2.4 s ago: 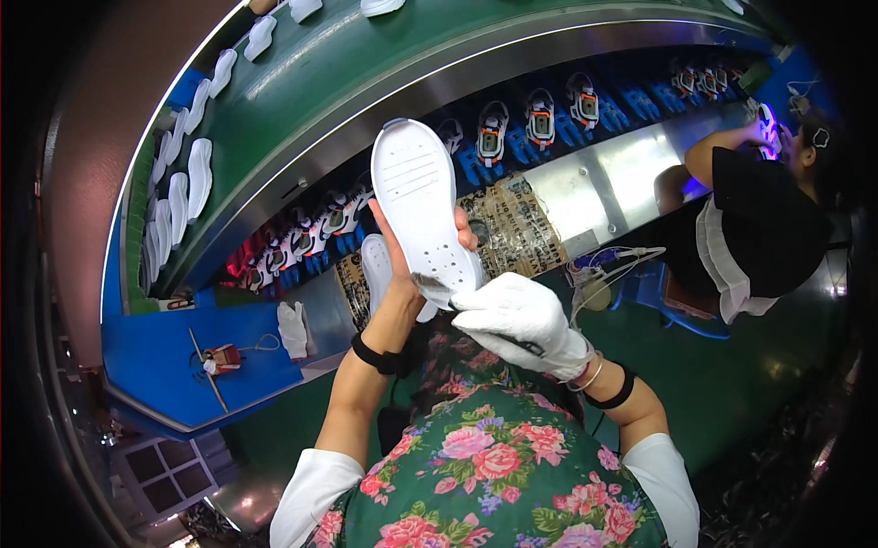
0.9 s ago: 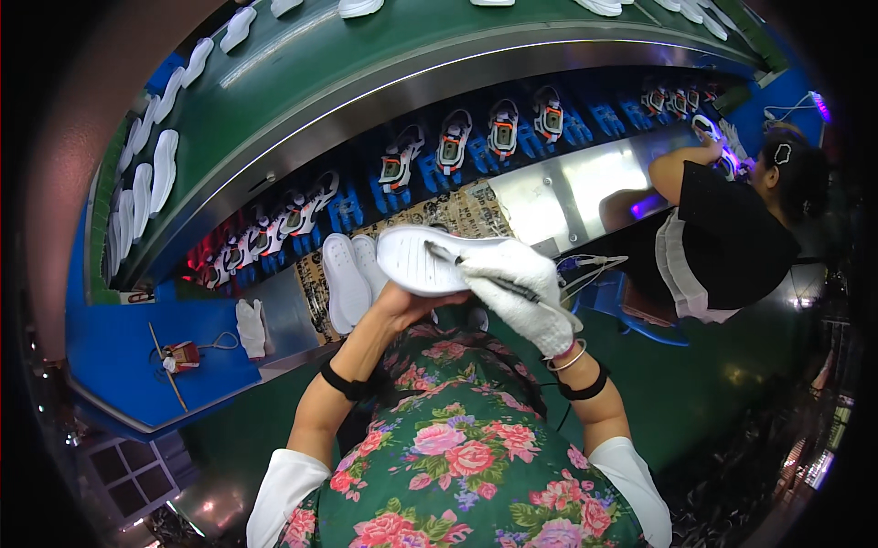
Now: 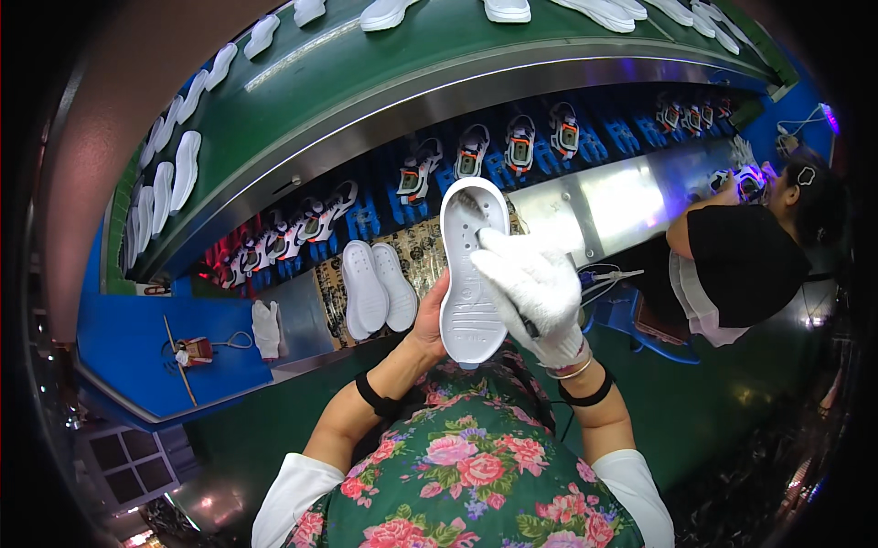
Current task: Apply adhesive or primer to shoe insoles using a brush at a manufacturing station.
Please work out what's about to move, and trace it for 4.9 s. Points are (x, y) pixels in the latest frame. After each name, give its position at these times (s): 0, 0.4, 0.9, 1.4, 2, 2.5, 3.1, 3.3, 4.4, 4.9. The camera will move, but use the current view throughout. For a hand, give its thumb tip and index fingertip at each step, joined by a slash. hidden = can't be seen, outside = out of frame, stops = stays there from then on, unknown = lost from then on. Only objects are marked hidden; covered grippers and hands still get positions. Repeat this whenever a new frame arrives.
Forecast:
black-handled glue brush: (499, 267) (492, 276) (482, 295) (489, 290) (509, 292) (504, 312) (513, 296) (516, 296) (511, 255) (505, 265)
white shoe sole: (475, 271) (464, 257) (442, 229) (439, 211) (471, 202) (503, 198) (501, 189) (493, 194) (256, 194) (241, 169)
left hand: (436, 264)/(484, 261) (428, 254)/(480, 247) (398, 229)/(473, 213) (392, 213)/(477, 202) (420, 210)/(487, 193) (448, 194)/(508, 195) (449, 189)/(512, 186) (447, 190)/(505, 189) (223, 227)/(286, 162) (203, 189)/(216, 176)
right hand: (494, 282)/(486, 261) (489, 292)/(484, 277) (482, 304)/(477, 288) (483, 305)/(475, 290) (495, 303)/(492, 287) (502, 330)/(492, 320) (504, 318)/(501, 306) (507, 309)/(504, 295) (520, 262)/(516, 246) (499, 268)/(495, 257)

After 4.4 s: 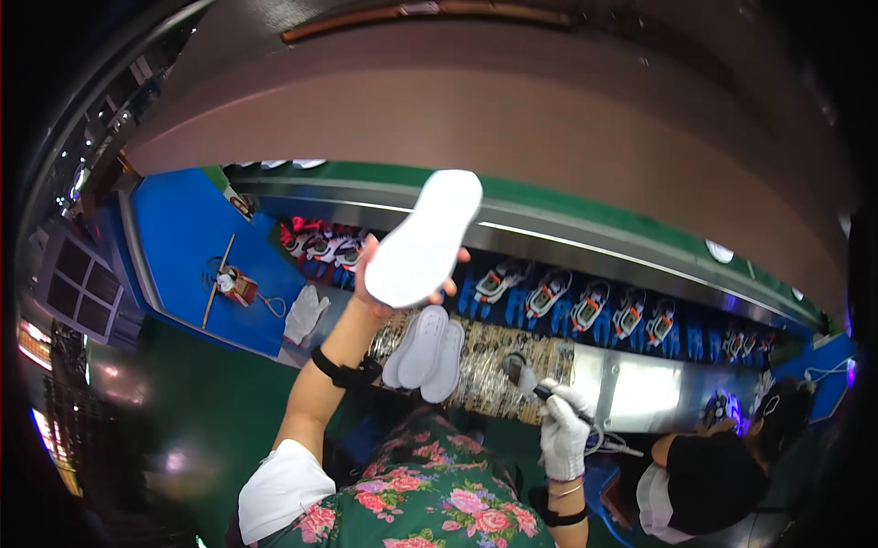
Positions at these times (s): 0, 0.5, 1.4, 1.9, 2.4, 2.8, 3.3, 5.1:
black-handled glue brush: (549, 393) (536, 397) (564, 425) (592, 404) (584, 396) (549, 419) (575, 399) (534, 450)
white shoe sole: (425, 240) (414, 201) (398, 146) stops
white shoe sole: hidden hidden (528, 178) (508, 315) (555, 396) (556, 397) (553, 396) (569, 379)
left hand: (363, 230)/(445, 221) (348, 172)/(363, 171) (513, 179)/(502, 172) (474, 327)/(491, 320) (494, 348)/(555, 367) (498, 359)/(544, 370) (488, 344)/(556, 361) (534, 316)/(575, 367)
right hand: (551, 402)/(556, 389) (530, 397)/(531, 386) (560, 423)/(564, 413) (586, 408)/(591, 393) (572, 402)/(583, 386) (546, 420)/(548, 404) (562, 413)/(570, 399) (521, 457)/(521, 448)

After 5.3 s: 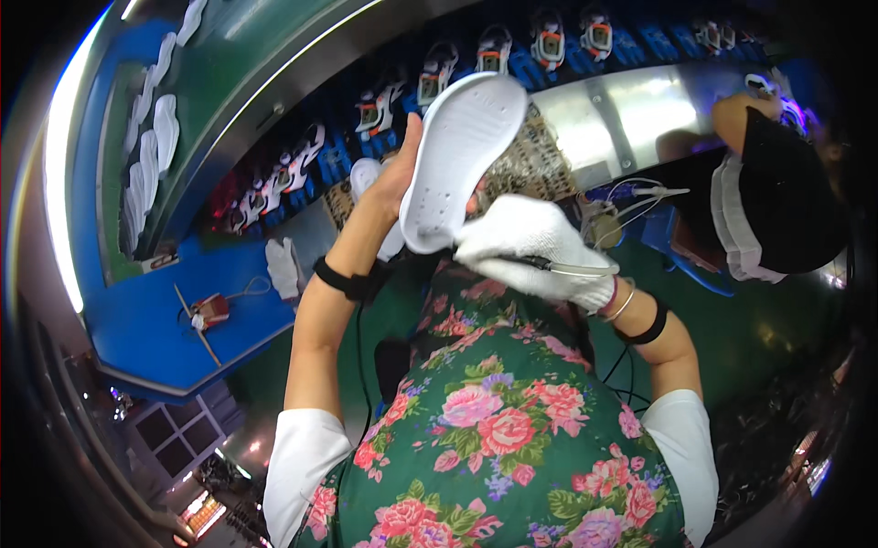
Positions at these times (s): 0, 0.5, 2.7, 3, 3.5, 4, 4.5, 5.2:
black-handled glue brush: (497, 256) (539, 207) (551, 225) (551, 235) (524, 252) (528, 261) (551, 228) (598, 122)
white shoe sole: (458, 159) (475, 190) (481, 120) (477, 112) (486, 108) (542, 112) (556, 99) (537, 160)
left hand: (399, 113)/(484, 140) (454, 180)/(481, 167) (397, 141)/(491, 114) (387, 136)/(489, 108) (390, 123)/(482, 99) (436, 115)/(522, 110) (446, 108)/(531, 101) (472, 147)/(537, 151)
right hand: (482, 268)/(470, 257) (522, 211)/(518, 196) (522, 228)/(514, 208) (516, 249)/(510, 229) (512, 264)/(501, 253) (523, 277)/(514, 272) (539, 242)/(540, 226) (585, 143)/(577, 121)

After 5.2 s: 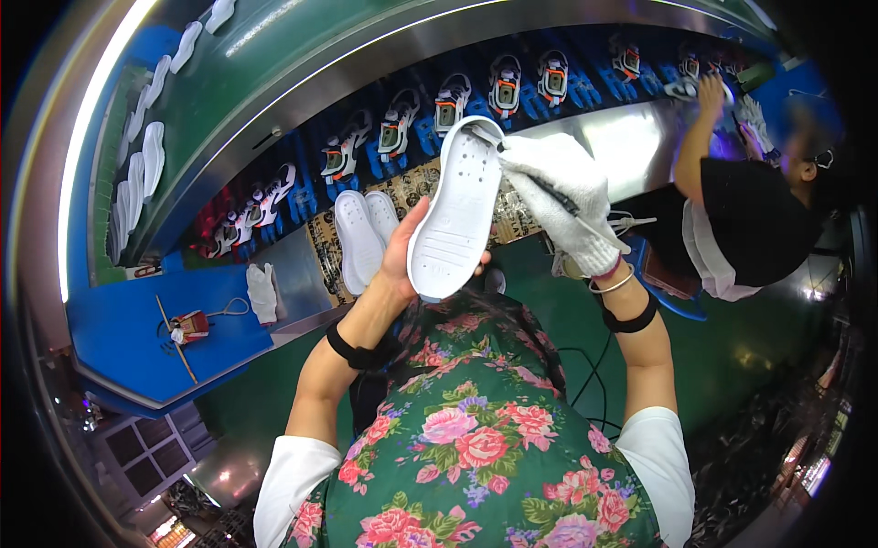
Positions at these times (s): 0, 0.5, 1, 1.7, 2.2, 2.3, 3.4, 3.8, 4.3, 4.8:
black-handled glue brush: (524, 169) (467, 266) (480, 239) (511, 237) (540, 196) (530, 193) (502, 218) (495, 260) (512, 259) (504, 296)
white shoe sole: (457, 210) (399, 173) (224, 75) (223, 59) stops
white shoe sole: outside outside outside outside (382, 162) (407, 178) (477, 227) (463, 219) (455, 203) (438, 184)
left hand: (416, 193)/(476, 196) (367, 173)/(425, 157) (201, 108)/(249, 56) (362, 10)/(342, 5) (379, 187)/(392, 166) (397, 205)/(418, 182) (411, 208)/(491, 187) (386, 214)/(465, 178) (378, 189)/(478, 173) (359, 174)/(453, 155)
right hand: (512, 189)/(503, 169) (462, 278)/(452, 262) (471, 243)/(465, 229) (500, 239)/(497, 225) (535, 206)/(528, 183) (528, 206)/(521, 179) (501, 240)/(494, 222) (493, 269)/(485, 251) (509, 280)/(501, 264) (498, 307)/(491, 297)

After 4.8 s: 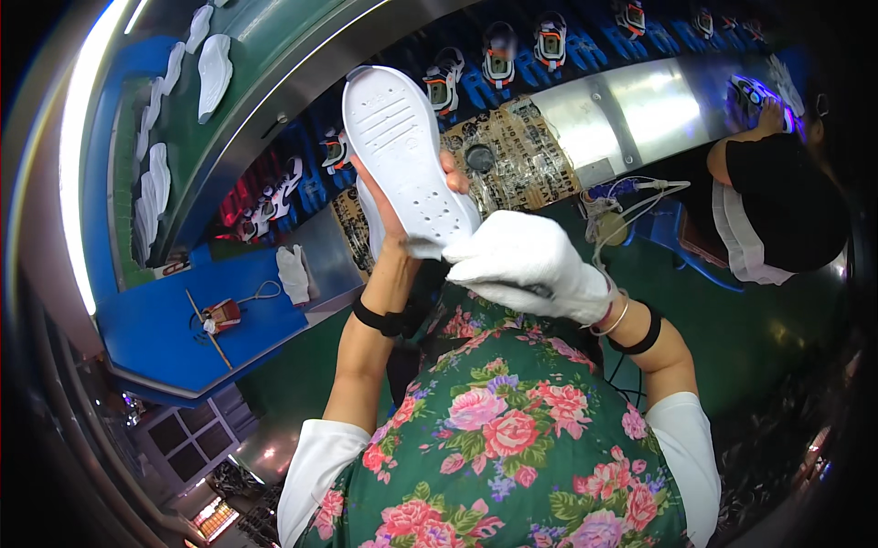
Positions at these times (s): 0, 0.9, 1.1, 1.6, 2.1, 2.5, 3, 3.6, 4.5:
black-handled glue brush: (480, 267) (489, 265) (495, 258) (517, 229) (533, 192) (505, 207) (520, 210) (523, 245) (543, 270)
white shoe sole: (407, 162) (463, 167) (461, 174) (463, 213) (475, 188) (489, 194) (472, 169) (467, 144) (479, 135)
left hand: (342, 161)/(429, 130) (407, 124)/(491, 147) (406, 126)/(493, 148) (424, 192)/(472, 188) (415, 187)/(492, 173) (446, 196)/(505, 185) (436, 176)/(493, 147) (402, 151)/(501, 119) (416, 146)/(501, 120)
right hand: (477, 278)/(463, 268) (486, 278)/(471, 271) (496, 265)/(484, 251) (506, 238)/(500, 225) (526, 209)/(520, 183) (509, 220)/(489, 193) (519, 217)/(512, 197) (520, 248)/(511, 232) (530, 283)/(525, 269)

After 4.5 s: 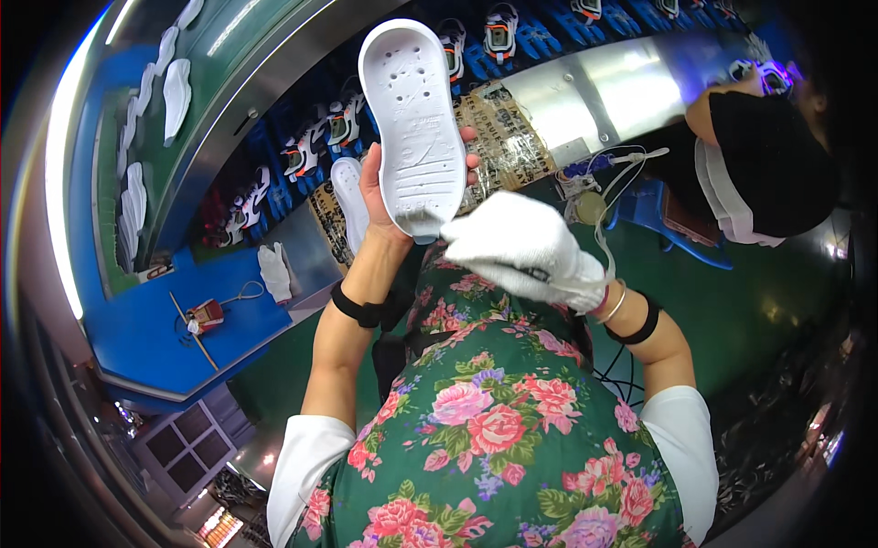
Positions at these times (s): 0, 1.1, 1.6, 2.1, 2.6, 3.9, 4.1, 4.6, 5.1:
black-handled glue brush: (480, 251) (399, 231) (435, 121) (444, 202) (489, 150) (516, 126) (471, 109) (422, 88) (414, 106)
white shoe sole: (413, 130) (294, 123) (330, 156) (299, 107) (205, 77) (165, 55) stops
white shoe sole: hidden hidden hidden outside outside (216, 33) (300, 101) (264, 102) (321, 133)
left hand: (361, 145)/(442, 113) (308, 126)/(391, 97) (352, 150)/(414, 133) (310, 114)/(376, 79) (187, 99)/(225, 50) (312, 107)/(285, 91) (361, 150)/(381, 126) (325, 150)/(407, 91) (343, 149)/(427, 112)
right hand: (470, 265)/(461, 251) (393, 242)/(382, 227) (426, 131)/(403, 112) (441, 209)/(429, 189) (486, 157)/(480, 140) (515, 131)/(504, 111) (474, 119)/(459, 91) (420, 113)/(404, 76) (413, 134)/(387, 110)

